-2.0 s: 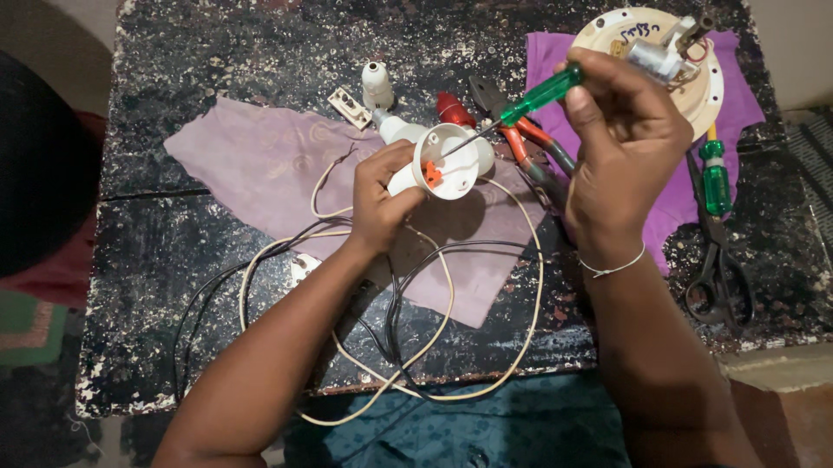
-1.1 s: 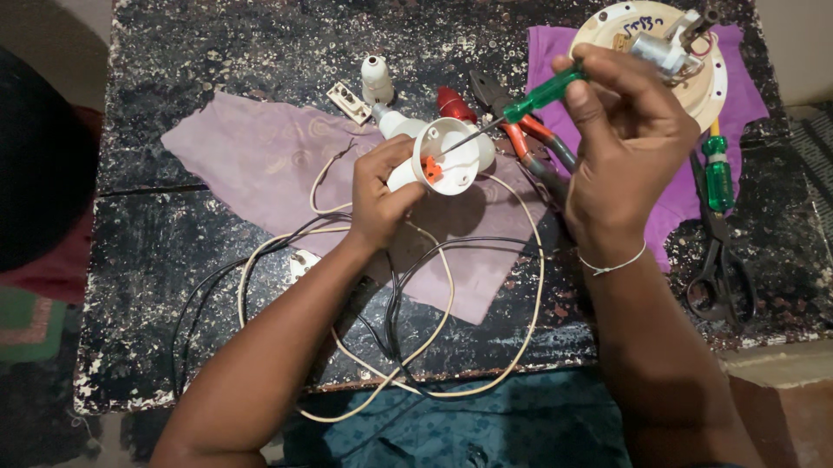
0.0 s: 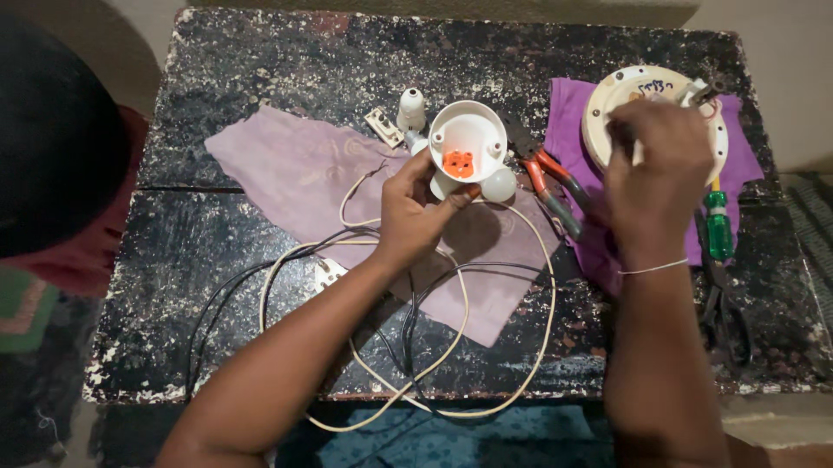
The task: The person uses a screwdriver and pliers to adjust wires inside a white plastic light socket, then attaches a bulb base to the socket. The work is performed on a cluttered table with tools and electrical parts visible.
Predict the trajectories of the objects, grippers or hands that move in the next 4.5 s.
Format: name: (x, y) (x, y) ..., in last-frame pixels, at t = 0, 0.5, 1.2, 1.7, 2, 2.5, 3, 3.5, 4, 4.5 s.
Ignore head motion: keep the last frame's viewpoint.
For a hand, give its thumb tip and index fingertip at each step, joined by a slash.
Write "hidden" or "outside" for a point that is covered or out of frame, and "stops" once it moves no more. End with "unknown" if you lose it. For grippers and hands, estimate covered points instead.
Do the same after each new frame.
white plastic light socket: (466, 146) (464, 140) (398, 121) (397, 117) (405, 153) (416, 172) (418, 179) (425, 182) (419, 180) (406, 181)
slim green-handled screwdriver: (590, 144) (579, 148) (596, 170) (612, 190) stops
black wire: (411, 317) (411, 317) (411, 317) (417, 320) (406, 298) (428, 290) (426, 284) (421, 285) (420, 289) (409, 292)
left hand: (473, 191)/(461, 150) (473, 186)/(466, 154) (419, 142)/(404, 120) (421, 153)/(394, 120) (449, 173)/(432, 155) (470, 189)/(462, 181) (469, 189)/(461, 186) (474, 192)/(470, 184) (465, 177)/(457, 169) (460, 181)/(444, 169)
right hand: (624, 132)/(618, 125) (581, 155)/(574, 144) (549, 192)/(547, 172) (519, 269)/(522, 260) (496, 210)/(487, 183) (491, 183)/(500, 157) (540, 153)/(532, 138) (515, 168)/(507, 155) (558, 171)/(573, 152) (533, 188)/(554, 168)

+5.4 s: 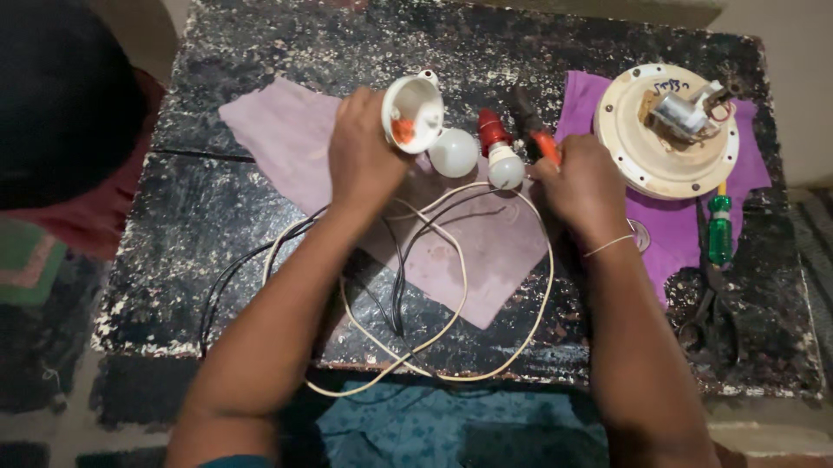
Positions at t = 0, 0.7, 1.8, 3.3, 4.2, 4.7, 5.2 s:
white plastic light socket: (411, 114) (346, 106) (336, 94) stops
orange-handled pliers: (541, 139) (581, 114) (491, 122) (487, 133) (474, 128) (479, 135) (464, 136)
black wire: (402, 266) (402, 266) (379, 266) (369, 278) (361, 287) stops
left hand: (424, 141)/(405, 108) (365, 136)/(326, 94) (432, 94)/(441, 61) (428, 87)/(424, 71) (423, 84)/(421, 71) (428, 92)/(426, 74) (417, 81)/(413, 68)
right hand: (538, 164)/(562, 162) (577, 145)/(558, 103) (530, 198)/(492, 131) (518, 212)/(485, 163) (509, 218)/(490, 179) (505, 208)/(494, 166) (511, 222)/(476, 171)

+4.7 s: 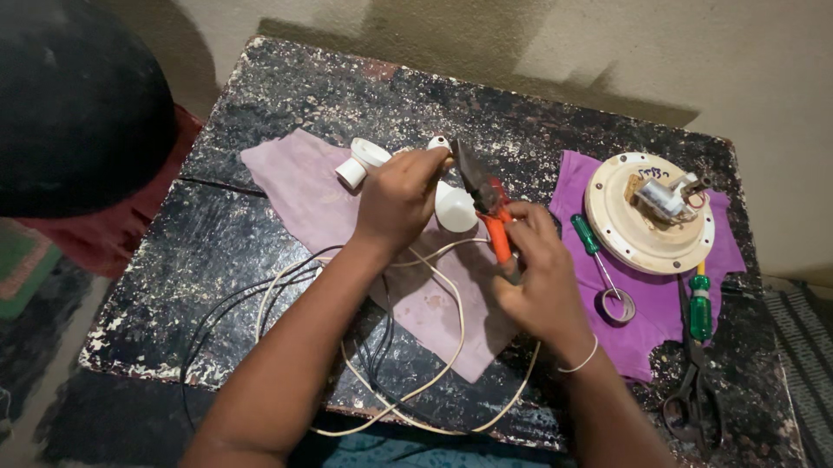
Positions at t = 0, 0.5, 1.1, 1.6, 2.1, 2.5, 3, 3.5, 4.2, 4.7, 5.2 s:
left hand: (443, 169)/(443, 154) (435, 158)/(433, 147) (433, 164)/(437, 146) (433, 163)/(439, 149) (421, 157)/(432, 143) (431, 157)/(433, 148) (440, 168)/(449, 166) (446, 171)/(448, 161) (449, 172)/(449, 166) (447, 174)/(448, 167) (456, 190)/(449, 185)
right hand: (504, 279)/(497, 239) (509, 293)/(480, 242) (518, 296)/(482, 246) (516, 295)/(483, 247) (505, 290)/(483, 246) (507, 294)/(486, 251) (501, 292)/(488, 249) (506, 296)/(490, 258) stops

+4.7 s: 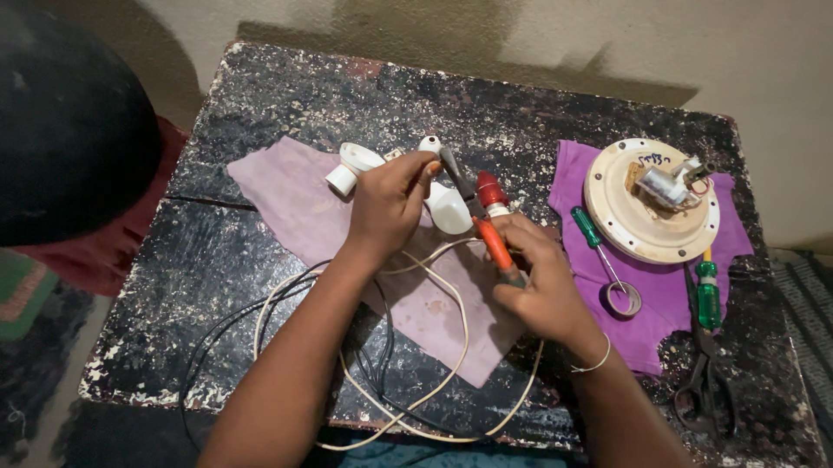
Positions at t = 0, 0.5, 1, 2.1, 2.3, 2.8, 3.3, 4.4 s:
white plastic light socket: (351, 168) (351, 168) (351, 168) (351, 168) (351, 168) (351, 168) (356, 156) (441, 190)
orange-handled pliers: (482, 221) (485, 224) (607, 192) (531, 227) stops
black wire: (358, 348) (354, 345) (352, 365) (387, 340) (384, 349) (387, 341) (431, 362) (447, 382)
left hand: (435, 168)/(435, 160) (445, 183)/(438, 178) (423, 164)/(417, 165) (450, 174)/(462, 187) (449, 178)/(463, 194) (461, 177)/(481, 188) (364, 175)/(337, 132) (441, 202)/(435, 166)
right hand: (503, 290)/(488, 247) (504, 294)/(488, 253) (599, 242)/(612, 217) (474, 236)/(474, 213) (449, 247)/(455, 216) (457, 230)/(463, 221) (477, 226)/(466, 210) (468, 242)/(466, 231)

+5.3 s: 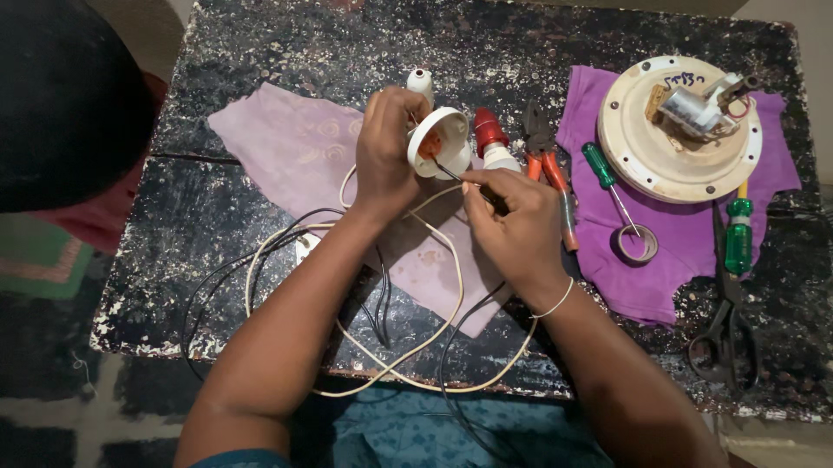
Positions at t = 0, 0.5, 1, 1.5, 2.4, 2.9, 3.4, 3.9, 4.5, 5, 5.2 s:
white plastic light socket: (436, 142) (432, 142) (432, 140) (436, 143) (444, 149) (444, 146) (450, 150) (456, 158) stops
left hand: (448, 141)/(421, 111) (447, 141)/(420, 113) (461, 146)/(419, 113) (463, 148)/(423, 112) (467, 154)/(434, 119) (470, 157)/(437, 115) (467, 156)/(443, 118) (463, 158)/(448, 124) (474, 162)/(451, 132) (465, 155)/(445, 126) (467, 153)/(446, 125)

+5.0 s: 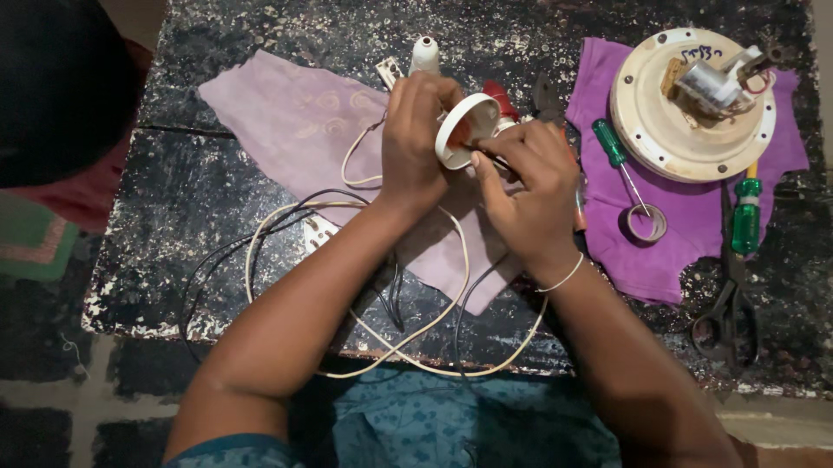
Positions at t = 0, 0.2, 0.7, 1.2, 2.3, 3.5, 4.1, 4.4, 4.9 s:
white plastic light socket: (465, 130) (466, 134) (471, 138) (468, 131) (469, 132) (367, 48) (349, 44) (386, 47) (406, 76)
black wire: (461, 311) (461, 309) (456, 310) (459, 310) (453, 307) (438, 286) (430, 259) (451, 299) (455, 284)
cream-white wire: (466, 281) (466, 281) (466, 281) (466, 281) (466, 281) (431, 290) (462, 286) (468, 314) (500, 328)
left hand: (473, 130)/(453, 97) (474, 128)/(454, 97) (485, 140)/(462, 106) (486, 136)/(457, 96) (481, 138)/(462, 98) (402, 84)/(375, 37) (392, 79)/(370, 54) (425, 81)/(398, 55) (452, 106)/(431, 103)
right hand: (479, 157)/(484, 149) (485, 160)/(487, 151) (490, 162)/(493, 154) (480, 157)/(487, 148) (478, 160)/(486, 151) (424, 199)/(410, 170) (461, 206)/(448, 204) (415, 217)/(405, 186) (420, 210)/(420, 192)

